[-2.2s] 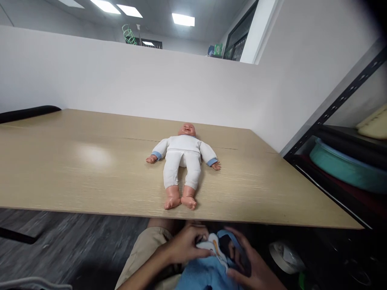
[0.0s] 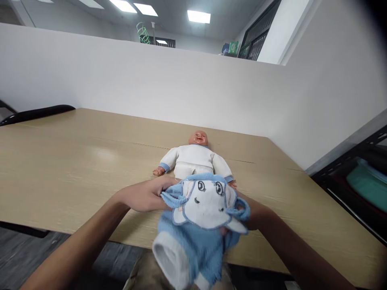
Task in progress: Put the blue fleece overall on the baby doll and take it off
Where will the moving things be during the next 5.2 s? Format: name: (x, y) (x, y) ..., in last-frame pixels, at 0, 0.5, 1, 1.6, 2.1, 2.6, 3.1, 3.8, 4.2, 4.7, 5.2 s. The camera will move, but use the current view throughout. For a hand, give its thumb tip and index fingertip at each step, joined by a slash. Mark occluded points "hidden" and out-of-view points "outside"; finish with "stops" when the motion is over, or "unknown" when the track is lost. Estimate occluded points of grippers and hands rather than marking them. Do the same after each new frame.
blue fleece overall: (201, 227) (205, 215) (198, 218) (197, 201) (191, 216) (193, 223) (195, 212) (201, 207) (203, 204) (204, 202) (203, 200)
left hand: (186, 209)/(176, 206) (184, 206)/(184, 205) (193, 218)/(188, 211) (187, 184)/(186, 180) (182, 200)/(180, 202) (178, 210)/(180, 209) (172, 200)/(177, 189) (187, 191)/(187, 176) (207, 167)/(196, 170) (208, 185)/(217, 187) (202, 193)/(208, 194)
right hand: (212, 223)/(201, 204) (211, 220)/(190, 202) (199, 207)/(194, 204) (199, 186)/(199, 181) (195, 211)/(201, 212) (193, 212)/(188, 191) (194, 204)/(190, 192) (211, 188)/(203, 182) (213, 185)/(205, 177) (222, 210)/(212, 207) (225, 212)/(217, 211)

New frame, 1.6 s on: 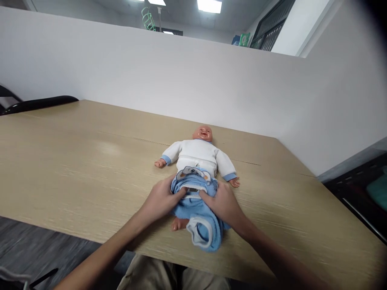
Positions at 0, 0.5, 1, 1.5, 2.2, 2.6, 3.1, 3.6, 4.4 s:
blue fleece overall: (198, 205) (190, 224) (192, 230) (195, 219) (203, 214) (204, 210) (206, 209) (205, 206) (208, 201)
left hand: (188, 186)/(187, 182) (182, 206)/(180, 207) (177, 214)/(180, 212) (171, 204)/(177, 191) (187, 196)/(188, 179) (212, 169)/(199, 172) (212, 191)/(221, 192) (205, 199)/(210, 200) (206, 196)/(205, 199)
right hand: (201, 189)/(201, 183) (195, 219)/(203, 221) (193, 218)/(188, 194) (194, 209)/(191, 196) (214, 193)/(206, 185) (217, 190)/(208, 180) (226, 220)/(215, 214) (230, 223)/(220, 220) (236, 218)/(209, 199)

